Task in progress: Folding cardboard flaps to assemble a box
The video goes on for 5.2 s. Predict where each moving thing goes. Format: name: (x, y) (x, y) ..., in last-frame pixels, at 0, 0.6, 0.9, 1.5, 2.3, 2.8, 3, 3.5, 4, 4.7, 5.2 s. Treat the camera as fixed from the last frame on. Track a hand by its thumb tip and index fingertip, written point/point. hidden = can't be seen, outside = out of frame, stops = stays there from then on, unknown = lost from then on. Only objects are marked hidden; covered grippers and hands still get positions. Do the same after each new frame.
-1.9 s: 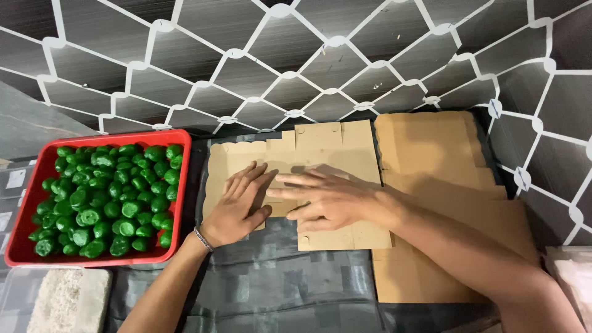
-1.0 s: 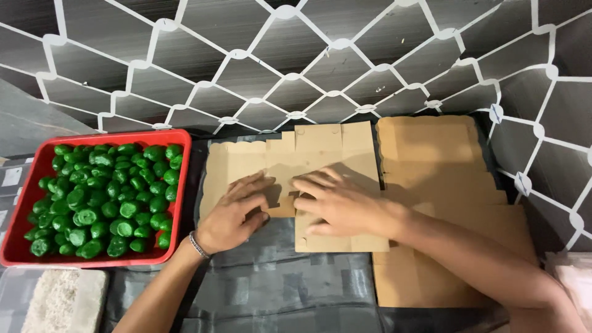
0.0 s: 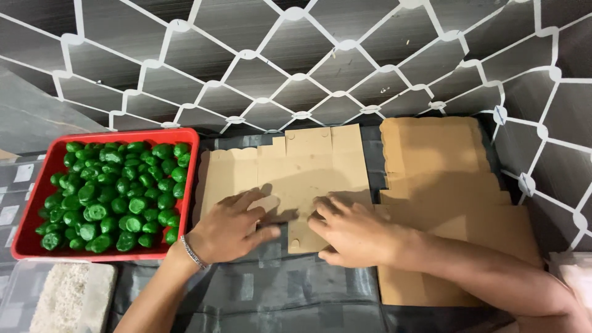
left hand: (280, 227)/(263, 221) (280, 236)/(292, 193) (277, 236)/(297, 204) (275, 231)/(290, 199) (271, 232)/(294, 210) (276, 232)/(298, 214) (277, 231)/(298, 217) (278, 221)/(296, 210) (281, 220)/(296, 212) (279, 221)/(294, 209) (279, 221)/(294, 206)
right hand: (322, 255)/(313, 221) (327, 198)/(316, 191) (331, 202)/(324, 184) (324, 209)/(313, 207) (314, 212)/(315, 197) (313, 208)/(302, 192) (320, 210)/(305, 193) (314, 211)/(303, 193) (320, 212)/(311, 200) (316, 209)/(303, 192) (312, 208)/(304, 193)

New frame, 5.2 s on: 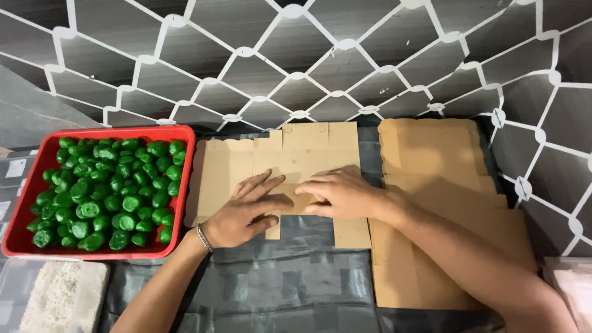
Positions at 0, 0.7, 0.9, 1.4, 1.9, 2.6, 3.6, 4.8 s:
right hand: (309, 209)/(301, 194) (310, 210)/(297, 189) (310, 211)/(298, 192) (312, 211)/(298, 185) (314, 214)/(293, 194) (312, 210)/(297, 187) stops

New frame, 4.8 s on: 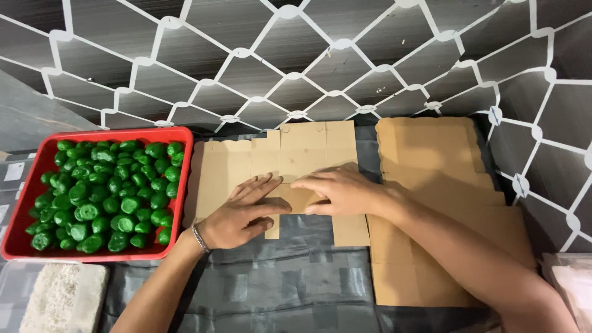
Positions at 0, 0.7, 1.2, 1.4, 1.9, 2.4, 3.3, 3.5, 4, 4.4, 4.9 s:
right hand: (307, 211)/(291, 184) (305, 210)/(289, 176) (308, 210)/(295, 179) (302, 210)/(289, 176) (300, 210)/(285, 165) (324, 213)/(296, 181) (325, 212)/(299, 187) (331, 214)/(303, 191) (298, 211)/(289, 158) (320, 209)/(294, 160) (318, 210)/(292, 165)

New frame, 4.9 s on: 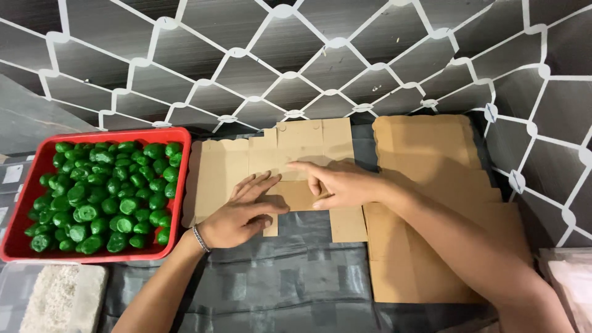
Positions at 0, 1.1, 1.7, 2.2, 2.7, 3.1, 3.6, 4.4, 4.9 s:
right hand: (315, 208)/(289, 163) (329, 212)/(299, 187) (311, 211)/(293, 179) (304, 205)/(293, 173) (297, 210)/(285, 166) (303, 211)/(287, 169) (316, 211)/(291, 178) (328, 210)/(297, 186) (314, 208)/(292, 175)

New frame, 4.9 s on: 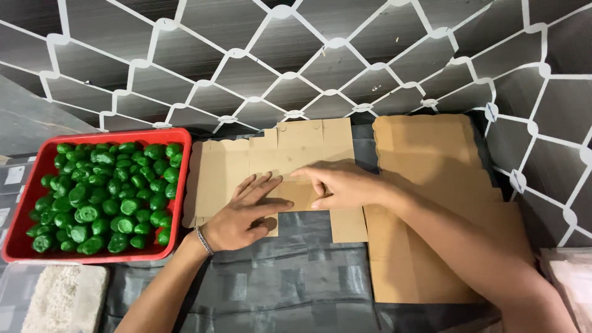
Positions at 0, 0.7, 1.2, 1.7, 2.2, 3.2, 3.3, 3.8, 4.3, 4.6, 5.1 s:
right hand: (315, 209)/(293, 176) (301, 211)/(289, 174) (323, 210)/(298, 180) (303, 209)/(287, 168) (305, 207)/(289, 167) (310, 211)/(294, 161) (306, 209)/(291, 163) (312, 209)/(291, 165) (319, 209)/(296, 164) (324, 211)/(296, 174) (303, 210)/(288, 163)

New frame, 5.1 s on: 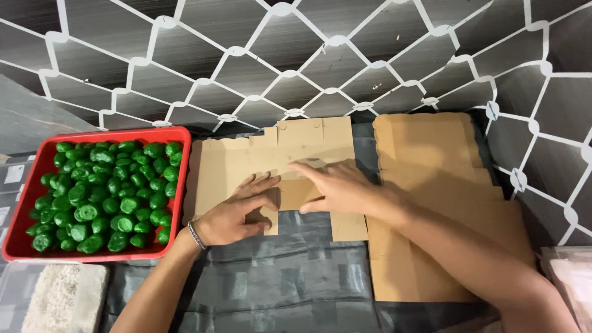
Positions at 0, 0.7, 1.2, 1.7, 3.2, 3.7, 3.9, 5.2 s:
left hand: (270, 228)/(278, 211) (267, 225)/(292, 211) (268, 229)/(291, 214) (266, 231)/(274, 213) (296, 234)/(307, 203) (299, 237)/(308, 207) (298, 237)/(309, 208) (303, 230)/(319, 205)
right hand: (303, 209)/(287, 162) (321, 210)/(295, 171) (311, 209)/(291, 167) (315, 207)/(291, 176) (333, 251)/(308, 211) (344, 218)/(336, 210) (346, 200)/(329, 193) (342, 210)/(338, 189)

